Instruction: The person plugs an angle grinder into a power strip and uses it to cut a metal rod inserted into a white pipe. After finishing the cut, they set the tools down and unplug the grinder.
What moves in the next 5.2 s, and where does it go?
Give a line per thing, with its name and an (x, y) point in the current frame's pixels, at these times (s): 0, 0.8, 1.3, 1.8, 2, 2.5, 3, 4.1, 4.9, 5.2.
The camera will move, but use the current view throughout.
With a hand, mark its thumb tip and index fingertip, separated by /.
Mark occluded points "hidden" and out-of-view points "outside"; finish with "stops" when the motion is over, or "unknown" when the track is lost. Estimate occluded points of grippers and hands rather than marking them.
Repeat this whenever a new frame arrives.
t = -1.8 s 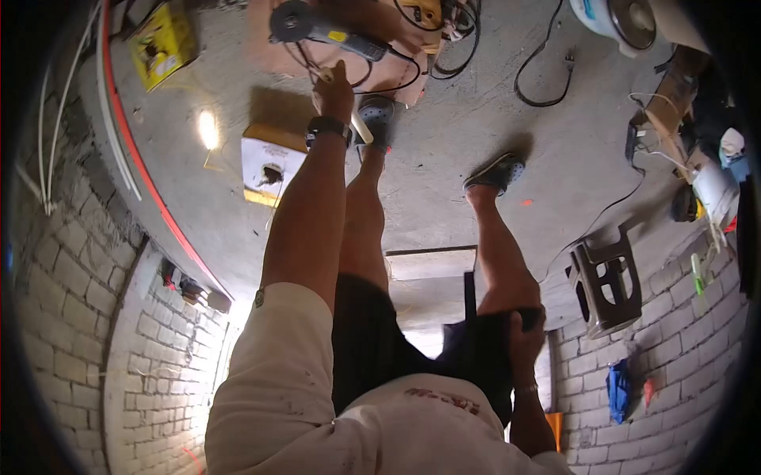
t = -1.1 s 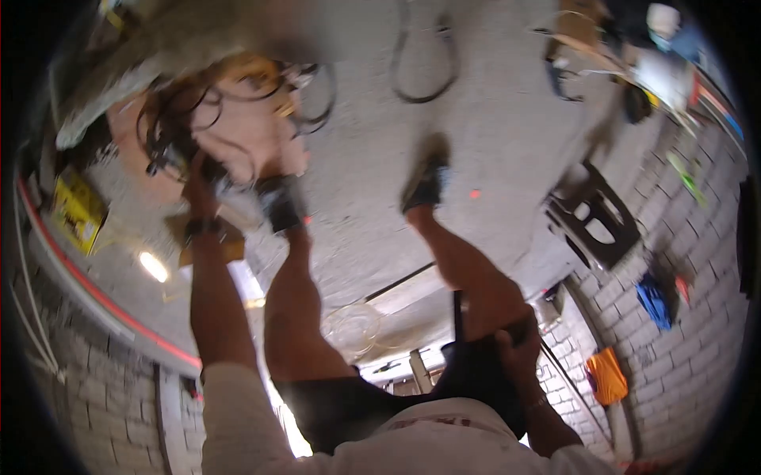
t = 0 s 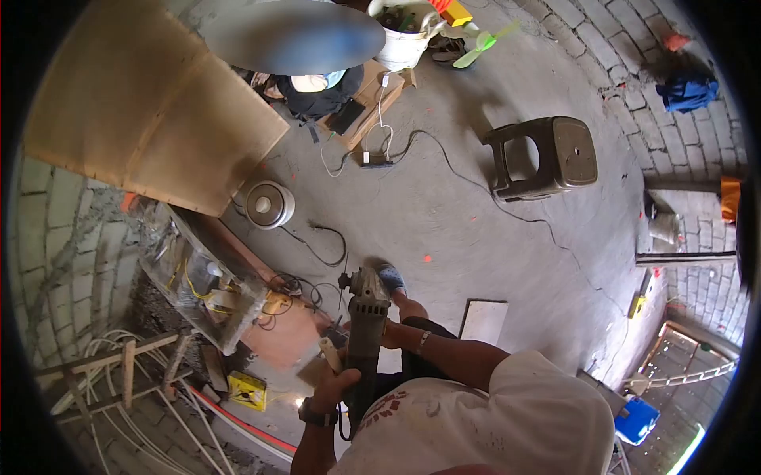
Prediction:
angle grinder: (365, 332) (369, 303) (348, 288) (431, 216) (446, 203) (431, 188) (428, 193) (418, 182) stops
white pipe with metal rod: (334, 362) (322, 326) (300, 306) (400, 234) (421, 219) (424, 194) (422, 195) (354, 203) (366, 183) (358, 177)
black grinder cord with plug: (315, 294) (383, 234) (488, 254) (574, 271) (573, 274) (395, 202) (395, 202) (371, 218) (387, 177) (384, 169)
left hand: (358, 374)/(361, 351) (346, 345)/(364, 323) (335, 315)/(336, 298) (422, 218)/(416, 227) (442, 208)/(435, 214) (436, 201)/(424, 201) (427, 199)/(417, 198) (358, 208)/(352, 206) (374, 173)/(374, 175) (373, 166)/(366, 165)
right hand: (356, 331)/(346, 326) (372, 276)/(348, 303) (515, 251)/(505, 255) (592, 267)/(585, 267) (569, 276)/(565, 281) (445, 190)/(447, 196) (432, 180)/(434, 185) (374, 191)/(378, 195) (389, 177)/(386, 180) (384, 176)/(389, 171)

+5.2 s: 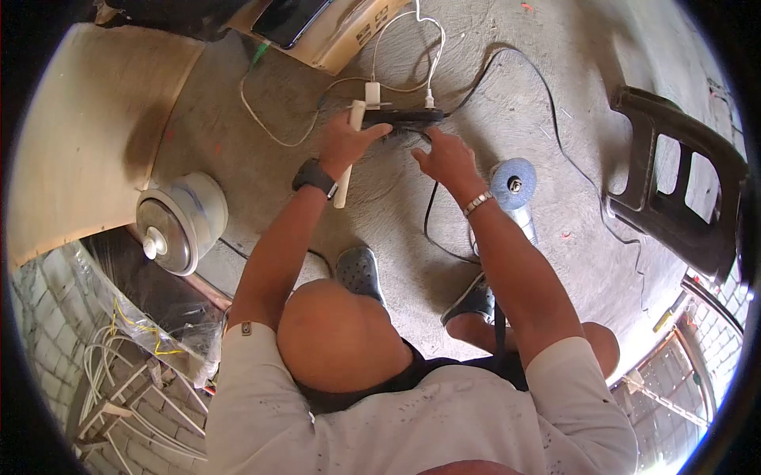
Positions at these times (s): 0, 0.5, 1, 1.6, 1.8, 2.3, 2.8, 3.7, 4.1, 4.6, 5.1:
angle grinder: (516, 204) (516, 204) (516, 204) (516, 204) (516, 204) (516, 204) (516, 204) (516, 204) (527, 216) (600, 277) (672, 406)
white pipe with metal rod: (348, 154) (349, 151) (358, 150) (350, 152) (345, 152) (335, 153) (331, 152) (334, 169) (319, 198) (513, 242) (572, 425)
black power strip: (402, 116) (400, 107) (398, 116) (392, 121) (392, 126) (385, 140) (381, 147) (377, 157) stops
black grinder cord with plug: (419, 138) (410, 146) (413, 167) (420, 121) (418, 119) (412, 121) (406, 127) (390, 128) stops
left hand: (388, 127)/(370, 119) (381, 120)/(367, 119) (379, 120)/(370, 117) (381, 131)/(370, 109) (378, 135)/(368, 108) (370, 139)/(361, 127) (367, 135)/(364, 116) (368, 143)/(358, 140) (361, 163)/(346, 166) (565, 204)/(553, 193) (627, 381)/(640, 322)
right hand: (419, 152)/(431, 136) (416, 156)/(419, 154) (418, 164)/(419, 170) (425, 117)/(437, 124) (412, 110)/(426, 114) (406, 115)/(420, 130) (398, 126)/(411, 135) (549, 196)/(562, 189) (504, 224)/(527, 207) (582, 268)/(543, 254) (661, 415)/(631, 397)

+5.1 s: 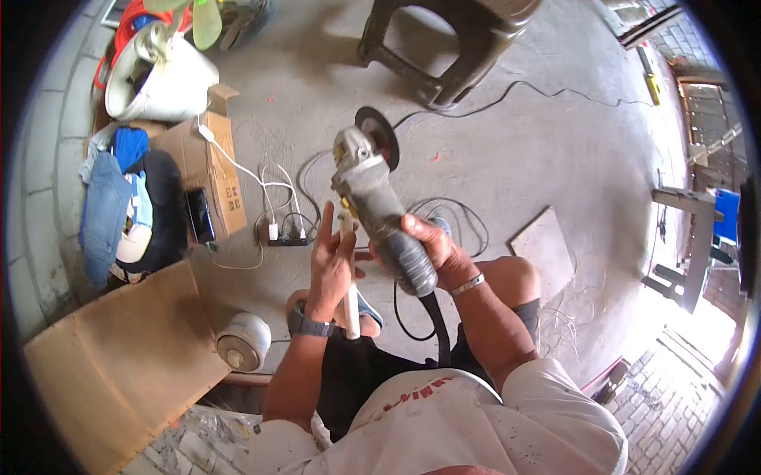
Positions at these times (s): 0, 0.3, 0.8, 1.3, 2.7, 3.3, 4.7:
angle grinder: (380, 208) (540, 278) hidden hidden (691, 144) (688, 84) hidden
white pipe with metal rod: (350, 279) (418, 351) (708, 344) (737, 241) (674, 156) (670, 93) (692, 57)
left hand: (349, 233)/(331, 206) (445, 310)/(446, 273) (733, 306)/(711, 282) unknown
right hand: (409, 215)/(376, 234) (550, 313)/(467, 278) (729, 313)/(718, 278) (739, 260)/(729, 257) (677, 145)/(669, 146) (672, 69)/(657, 89) unknown

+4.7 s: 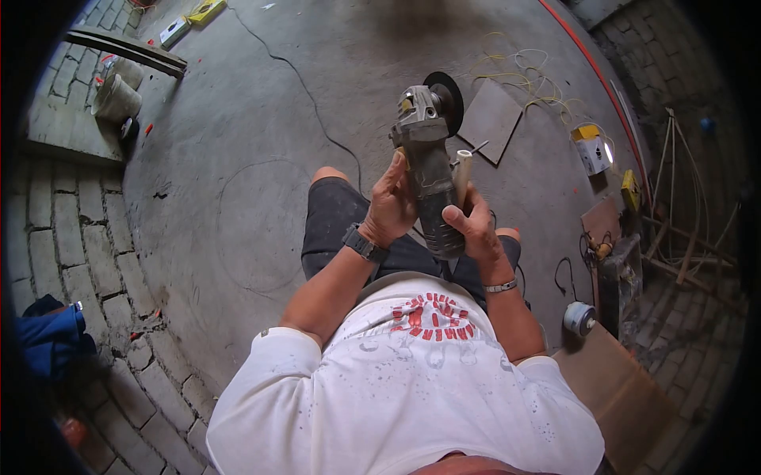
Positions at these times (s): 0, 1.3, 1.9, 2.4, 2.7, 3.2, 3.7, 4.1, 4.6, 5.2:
angle grinder: (430, 169) (414, 175) (396, 179) (361, 191) stops
white pipe with metal rod: (461, 184) (444, 192) (440, 195) (404, 188) (390, 179) (383, 175) (377, 176) (381, 177) (400, 181) (411, 180)
left hand: (393, 151)/(430, 144) (373, 147)/(421, 149) (388, 171)/(414, 171) (340, 179)/(377, 181) (339, 177)/(377, 183) (336, 179)/(372, 180) (332, 180)/(370, 181) (333, 178)/(372, 182) stops
right hand: (449, 210)/(443, 179) (420, 219)/(425, 190) (428, 202)/(434, 184) (395, 196)/(408, 188) (382, 186)/(398, 183) (373, 184)/(391, 184) (368, 184)/(384, 185) (369, 182)/(386, 183) (373, 184)/(397, 185) (381, 182)/(407, 180)

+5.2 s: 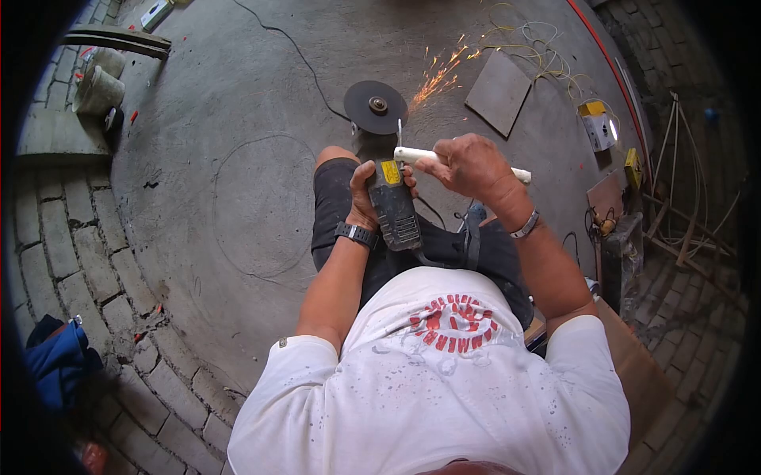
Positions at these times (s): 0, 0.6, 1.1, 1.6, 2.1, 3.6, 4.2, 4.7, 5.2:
white pipe with metal rod: (454, 164) (466, 157) (454, 160) (425, 166) (423, 161) (438, 154) stops
left hand: (367, 162)/(406, 161) (368, 162)/(406, 162) (368, 163)/(407, 162) (365, 163)/(407, 162) (365, 163)/(412, 166) stops
right hand: (421, 166)/(448, 163) (428, 165)/(451, 160) (424, 163)/(448, 163) (416, 171)/(427, 170) (421, 168)/(417, 179) (426, 164)/(433, 162) (424, 169)/(431, 165) stops

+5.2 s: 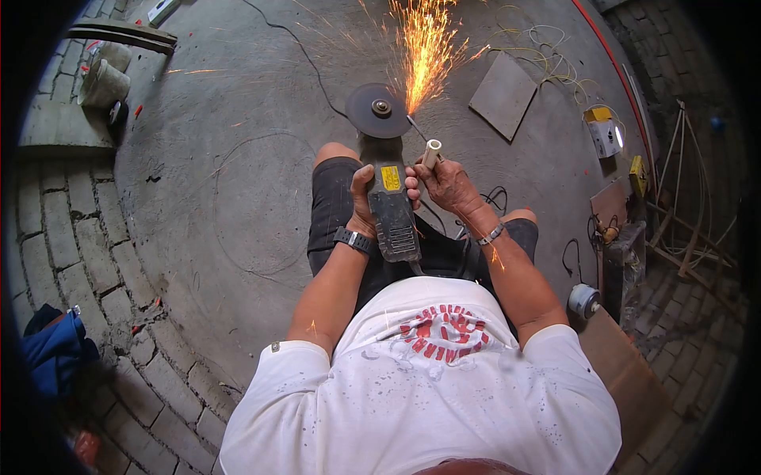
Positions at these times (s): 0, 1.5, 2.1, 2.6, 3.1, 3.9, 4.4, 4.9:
white pipe with metal rod: (430, 158) (439, 181) (438, 183) (440, 183) (444, 183) (452, 182) (456, 182) (461, 181)
right hand: (417, 169)/(422, 165) (432, 175)/(432, 173) (441, 147)/(424, 169) (440, 143)/(427, 169) (442, 143)/(431, 171) (447, 141)/(439, 171) (449, 141)/(443, 171) (453, 141)/(449, 171)

